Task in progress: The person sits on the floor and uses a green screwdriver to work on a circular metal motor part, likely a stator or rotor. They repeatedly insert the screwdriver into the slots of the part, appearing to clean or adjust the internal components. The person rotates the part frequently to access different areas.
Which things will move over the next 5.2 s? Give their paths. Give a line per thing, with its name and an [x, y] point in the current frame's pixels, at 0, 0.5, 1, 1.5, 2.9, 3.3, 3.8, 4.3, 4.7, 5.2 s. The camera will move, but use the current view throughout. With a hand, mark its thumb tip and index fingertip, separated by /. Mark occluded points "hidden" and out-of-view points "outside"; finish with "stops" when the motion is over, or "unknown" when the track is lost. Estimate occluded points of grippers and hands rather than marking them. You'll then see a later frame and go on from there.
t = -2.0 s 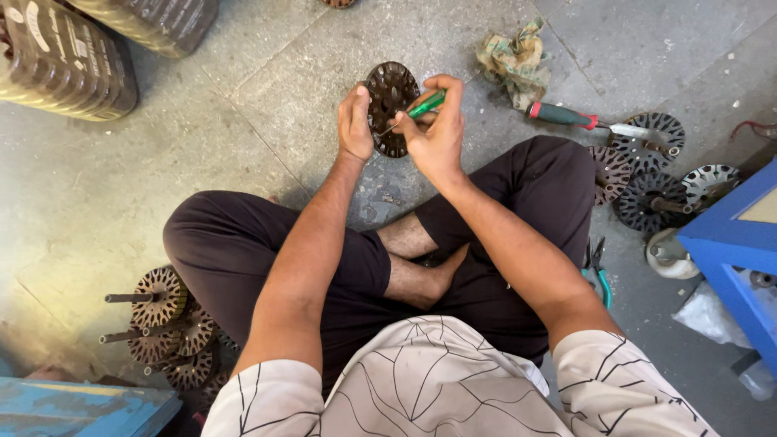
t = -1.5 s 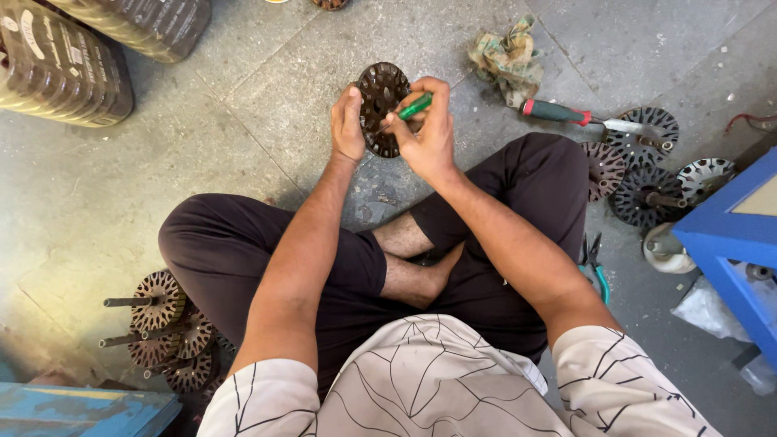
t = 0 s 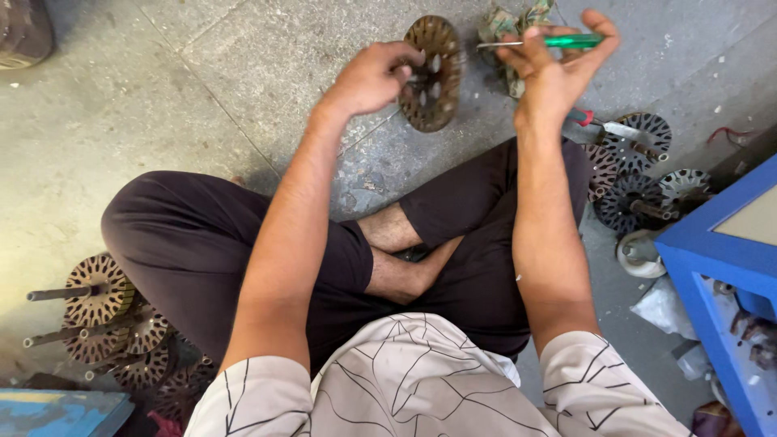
round slotted dark metal stator: [431, 73] [368, 90] [365, 85] [367, 85] [359, 82] [360, 82] [361, 87] [370, 85] stops
green-handled screwdriver: [556, 41] [406, 88] [407, 84] [398, 86] [395, 85] [395, 84] [412, 75] [393, 84] [402, 78] [399, 78]
left hand: [405, 70]/[419, 61] [337, 20]/[366, 37] [353, 38]/[357, 42] [355, 40]/[358, 48] [340, 34]/[333, 39] [340, 36]/[333, 41] [346, 54]/[351, 54] [355, 72]/[358, 39] [362, 65]/[368, 31] [353, 36]/[355, 39]
right hand: [526, 32]/[587, 13] [383, 98]/[433, 55] [386, 92]/[431, 48] [374, 93]/[413, 53] [376, 90]/[412, 63] [372, 88]/[410, 71] [387, 82]/[428, 48] [375, 96]/[400, 53] [382, 91]/[404, 58] [382, 82]/[411, 41]

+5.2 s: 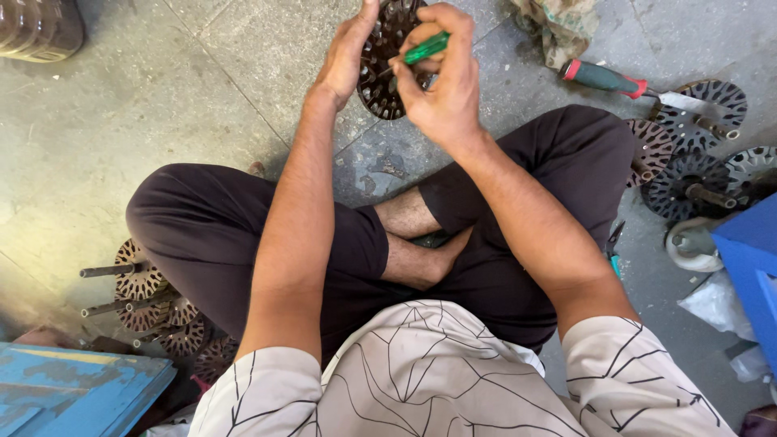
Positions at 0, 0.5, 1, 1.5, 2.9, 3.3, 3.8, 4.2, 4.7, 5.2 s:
round slotted dark metal stator: [391, 59] [383, 71] [385, 70] [382, 70] [382, 74] [384, 74] [376, 80] [383, 80] [391, 62] [388, 64]
green-handled screwdriver: [416, 53] [418, 52] [415, 53] [405, 55] [478, 24] [492, 12] [459, 23] [466, 20] [463, 24] [426, 21]
left hand: [369, 8]/[375, 9] [383, 19]/[380, 11] [381, 21]/[386, 10] [381, 23]/[390, 16] [347, 20]/[347, 48] [351, 21]/[358, 38] [336, 36]/[363, 28] [407, 43]/[396, 27] [365, 25]/[366, 22] [359, 30]/[371, 24]
right hand: [399, 59]/[427, 11] [398, 57]/[440, 13] [392, 57]/[426, 29] [387, 61]/[416, 20] [456, 28]/outside [468, 18]/outside [442, 32]/outside [444, 27]/outside [440, 28]/outside [412, 19]/outside

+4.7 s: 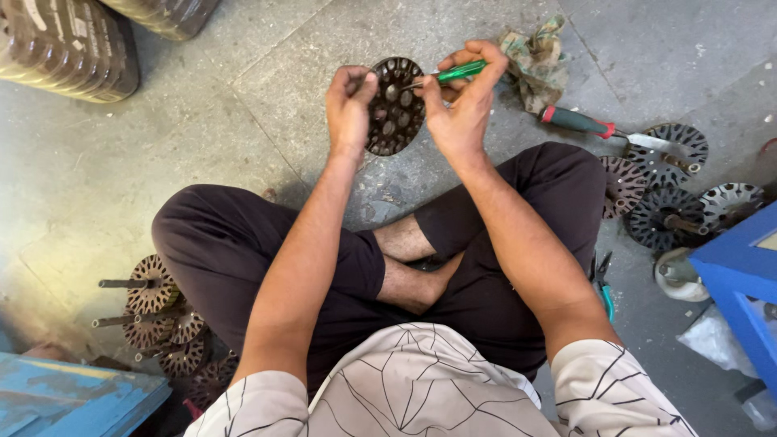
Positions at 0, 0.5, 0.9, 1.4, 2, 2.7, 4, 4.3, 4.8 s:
green-handled screwdriver: [449, 74] [419, 72] [415, 73] [412, 76] [414, 77] [432, 72] [405, 84] [397, 87] [406, 84]
left hand: [370, 77]/[372, 75] [365, 80]/[375, 76] [365, 81]/[374, 76] [366, 83]/[375, 74] [366, 79]/[375, 71] [365, 81]/[376, 69] [367, 87]/[365, 90] [365, 91]/[363, 94] [368, 62]/[379, 63]
right hand: [431, 77]/[469, 44] [408, 71]/[435, 48] [405, 73]/[424, 53] [402, 79]/[420, 61] [405, 78]/[420, 65] [419, 71]/[444, 60] [395, 84]/[413, 70] [389, 87]/[401, 76] [394, 88]/[422, 62]

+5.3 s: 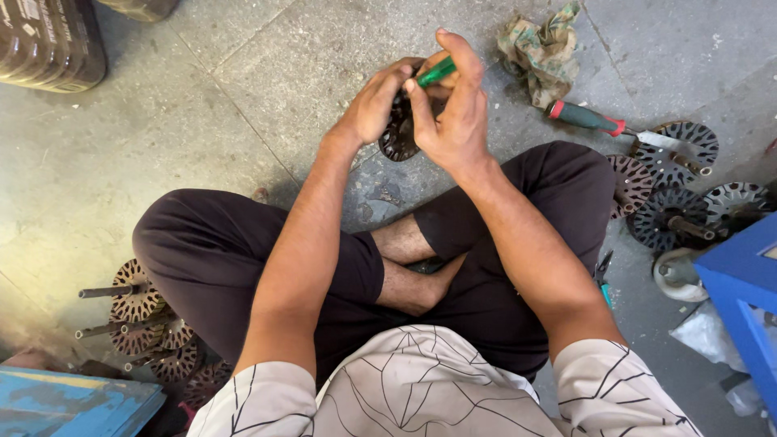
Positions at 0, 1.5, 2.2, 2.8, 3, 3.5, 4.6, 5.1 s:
round slotted dark metal stator: [404, 112] [414, 118] [417, 119] [422, 118] [420, 117] [411, 125] [411, 128] [411, 121]
green-handled screwdriver: [430, 76] [447, 86] [454, 86] [479, 81] [456, 98] [445, 83] [438, 104] [436, 108]
left hand: [402, 67]/[420, 60] [420, 79]/[430, 88] [418, 81]/[433, 81] [418, 82]/[434, 81] [419, 81]/[434, 79] [409, 88]/[426, 77] [410, 95]/[427, 88] [406, 90]/[426, 81]
right hand: [413, 79]/[448, 37] [431, 87]/[465, 60] [431, 90]/[468, 66] [453, 81]/[501, 62] [433, 97]/[473, 81] [425, 84]/[461, 52] [419, 104]/[448, 80] [421, 105]/[454, 86]

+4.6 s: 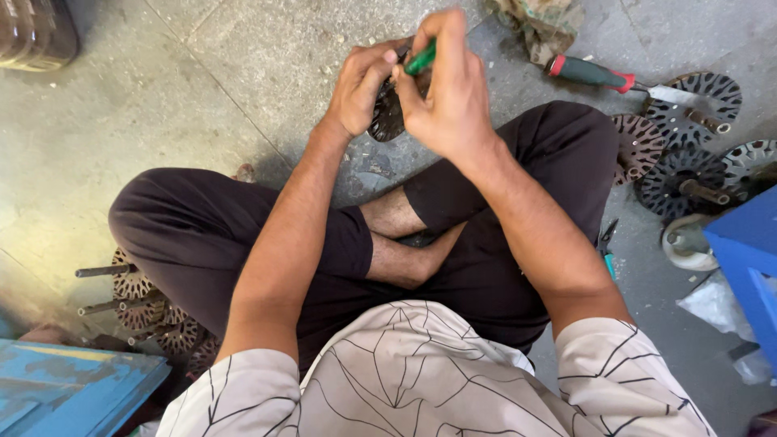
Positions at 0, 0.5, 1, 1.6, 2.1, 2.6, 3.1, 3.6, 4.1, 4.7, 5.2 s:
round slotted dark metal stator: [396, 92] [396, 84] [398, 83] [398, 83] [396, 83] [399, 81] [398, 82] [399, 83] [400, 83] [400, 83] [397, 71]
green-handled screwdriver: [418, 63] [417, 68] [435, 49] [422, 67] [413, 63] [426, 59] [426, 55] [433, 49] [440, 45] [441, 51] [419, 51]
left hand: [391, 55]/[413, 47] [387, 50]/[412, 39] [385, 47]/[408, 37] [384, 44]/[407, 42] [387, 45]/[410, 48] [385, 41]/[408, 32] [385, 43]/[409, 37] [386, 45]/[410, 40] [385, 44]/[408, 39] [387, 45]/[411, 36] [359, 22]/[386, 4]
right hand: [399, 65]/[426, 34] [402, 65]/[434, 41] [408, 53]/[451, 24] [402, 68]/[433, 42] [394, 65]/[422, 42] [404, 61]/[441, 36] [404, 55]/[444, 29] [408, 52]/[449, 23] [412, 47]/[460, 16] [416, 52]/[463, 32] [397, 52]/[432, 40]

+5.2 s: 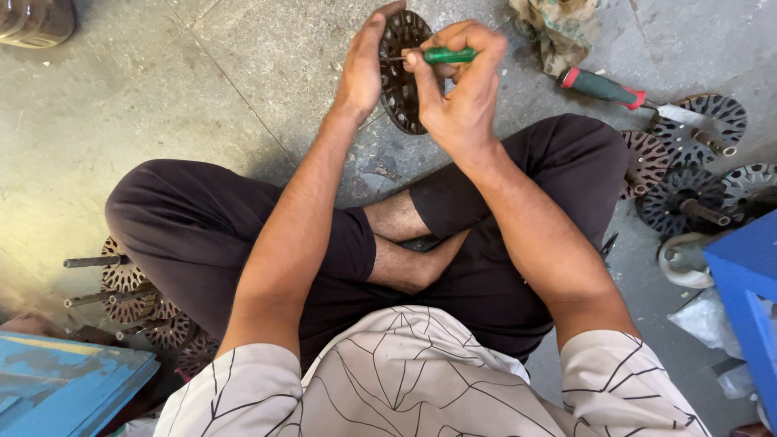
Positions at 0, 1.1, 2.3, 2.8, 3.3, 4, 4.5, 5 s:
green-handled screwdriver: [437, 56] [405, 83] hidden hidden hidden [540, 379] [633, 104] [500, 39]
left hand: [374, 20]/[401, 3] [380, 8]/[387, 2] [380, 14]/[390, 13] [377, 15]/[397, 8] [381, 17]/outside [377, 22]/[376, 25] [379, 20]/[382, 19] [385, 20]/[395, 19]
right hand: [413, 54]/[452, 45] [394, 71]/[417, 98] outside unknown

